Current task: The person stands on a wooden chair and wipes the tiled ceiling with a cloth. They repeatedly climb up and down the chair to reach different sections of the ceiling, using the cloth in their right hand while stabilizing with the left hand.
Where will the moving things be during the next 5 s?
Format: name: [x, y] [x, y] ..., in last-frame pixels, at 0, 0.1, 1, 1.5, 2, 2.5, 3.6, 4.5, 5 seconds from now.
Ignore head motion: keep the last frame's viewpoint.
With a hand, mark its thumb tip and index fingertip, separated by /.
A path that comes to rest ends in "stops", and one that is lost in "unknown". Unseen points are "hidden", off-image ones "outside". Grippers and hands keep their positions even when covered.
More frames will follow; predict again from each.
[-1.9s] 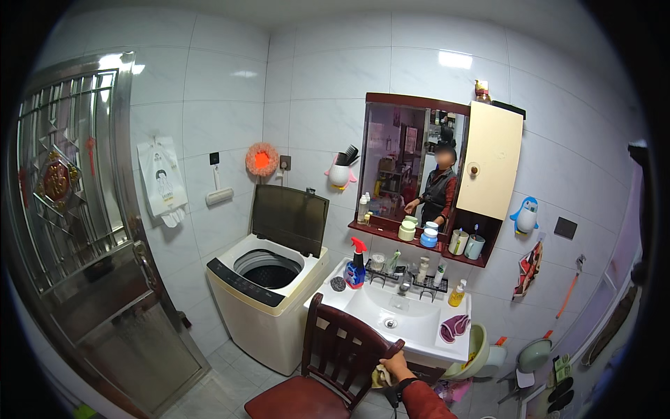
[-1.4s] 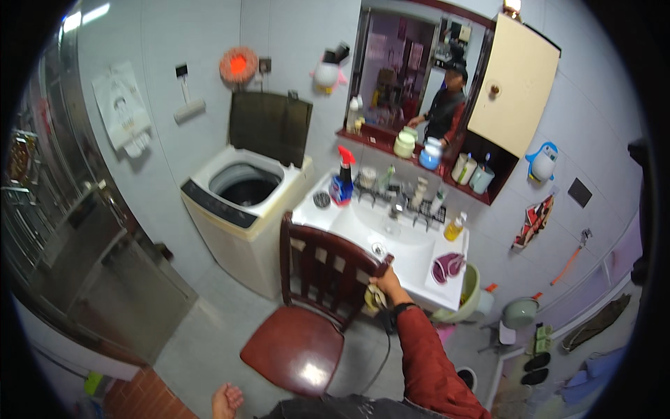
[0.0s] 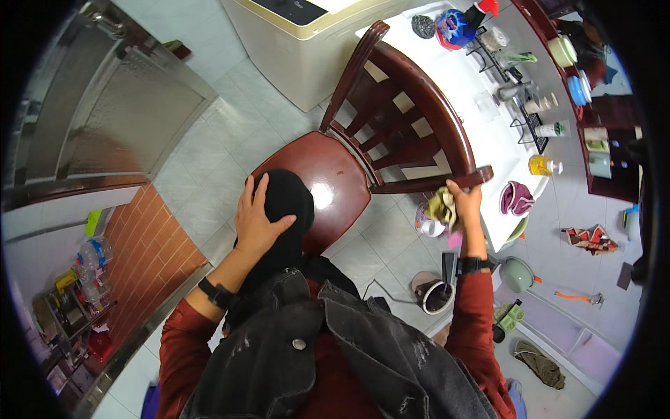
yellow-green cleaning cloth: [443, 208] [443, 213] [433, 220] [530, 243] hidden hidden hidden hidden hidden
left hand: [291, 219]/[264, 178] [296, 217]/[271, 174] [304, 211]/[281, 182] [295, 179]/[278, 195] unknown
right hand: [449, 181]/[463, 176] [449, 188]/[457, 185] [437, 201]/[443, 200] [530, 203]/[518, 221] unknown

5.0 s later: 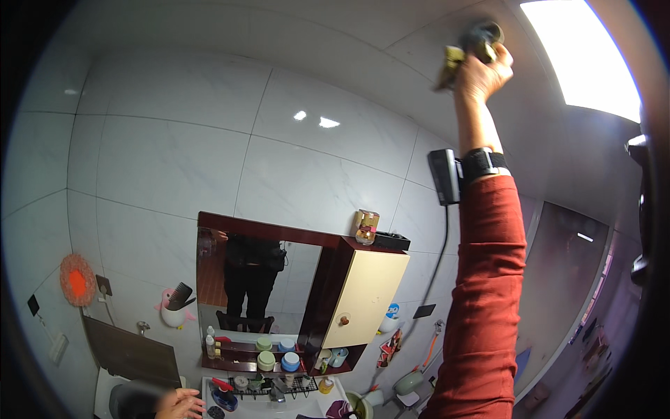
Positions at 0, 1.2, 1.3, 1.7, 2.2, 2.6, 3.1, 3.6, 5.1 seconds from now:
yellow-green cleaning cloth: [469, 52] [475, 46] [486, 66] [488, 77] [477, 76] [488, 77] [468, 91] [438, 71] hidden
left hand: [190, 399]/[195, 392] [191, 389]/[197, 386] [186, 389]/[190, 382] [110, 332]/[114, 327] [245, 66]/[233, 15] [296, 97]/[281, 36] [202, 103]/[190, 64] [253, 84]/[231, 50] [189, 231]/[179, 229]
right hand: [473, 52]/[498, 49] [480, 38]/[498, 33] [485, 52]/[501, 54] [489, 62]/[504, 67] [477, 60]/[482, 58] [494, 65]/[497, 67] [476, 85]/[473, 84] [442, 66]/[447, 65] unknown

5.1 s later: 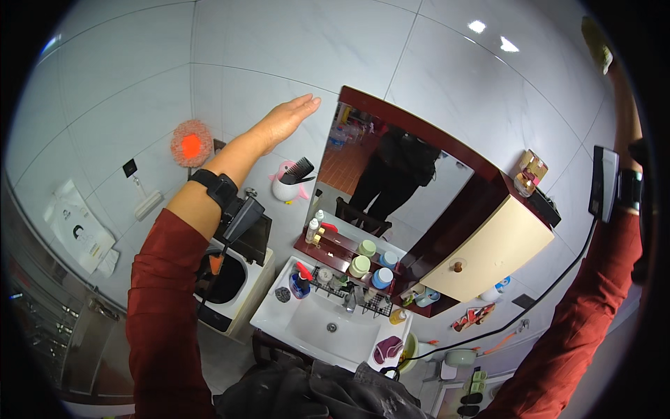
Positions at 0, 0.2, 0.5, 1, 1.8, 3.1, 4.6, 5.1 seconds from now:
left hand: [317, 98]/[309, 98] [341, 106]/[334, 99] [363, 78]/[351, 61] [383, 69]/[357, 34] unknown

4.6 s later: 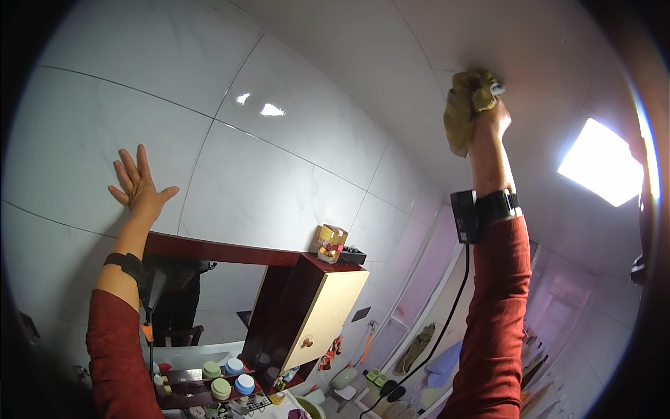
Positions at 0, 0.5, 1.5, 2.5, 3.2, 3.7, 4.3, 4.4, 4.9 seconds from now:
yellow-green cleaning cloth: [468, 103] [397, 61] [405, 86] [396, 91] [399, 81] [579, 135] [597, 53] [585, 43] [561, 27]
right hand: [488, 86]/[483, 89] [418, 59]/[423, 40] [416, 79]/[411, 75] [410, 81]/[404, 74] [423, 74]/[419, 66] [584, 133]/[591, 126] unknown

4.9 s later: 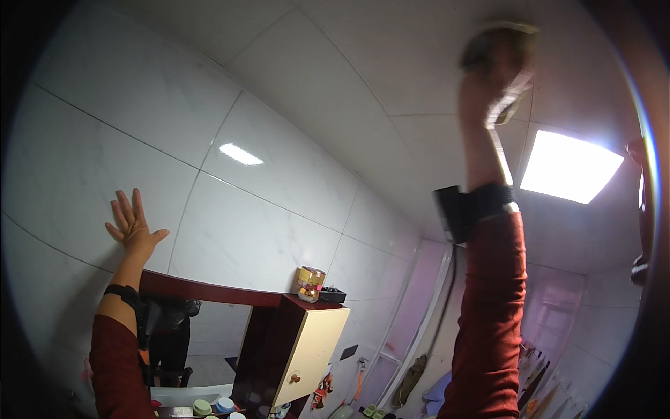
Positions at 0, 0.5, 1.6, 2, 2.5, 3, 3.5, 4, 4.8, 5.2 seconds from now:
yellow-green cleaning cloth: [500, 52] [412, 20] [381, 18] [295, 39] [301, 74] [299, 71] [279, 72] outside outside outside
right hand: [484, 59]/[487, 32] [405, 28]/[393, 4] [393, 27]/[375, 4] [303, 51]/[276, 38] [300, 78]/[284, 67] [310, 80]/[291, 62] [282, 73]/[263, 60] [332, 9]/outside [310, 8]/outside outside

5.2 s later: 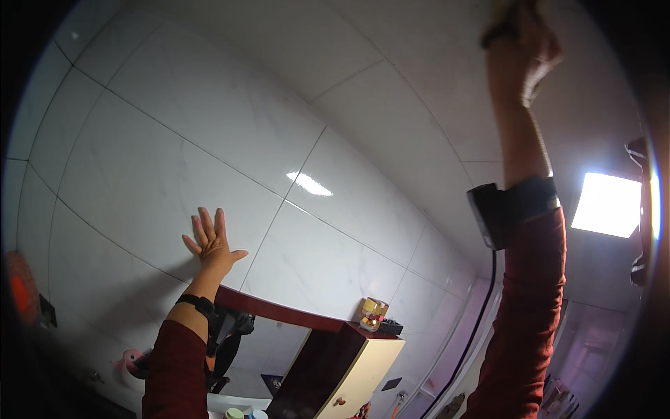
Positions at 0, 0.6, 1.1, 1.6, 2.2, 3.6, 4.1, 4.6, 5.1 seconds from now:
yellow-green cleaning cloth: [513, 23] [553, 76] [581, 107] [444, 78] [236, 124] [294, 168] [361, 234] [356, 265] [279, 279]
left hand: [245, 255]/[215, 210] [242, 256]/[215, 210] [234, 252]/[214, 208] [241, 270]/[219, 217] [240, 271]/[219, 219] [230, 269]/[212, 218] [225, 267]/[209, 215] stops
right hand: [510, 36]/[520, 11] [547, 93]/[551, 66] [576, 126]/[566, 95] [444, 94]/[426, 62] [247, 131]/[237, 113] [288, 178]/[284, 164] [351, 228]/[364, 230] [346, 259]/[354, 254] [277, 293]/[266, 286]

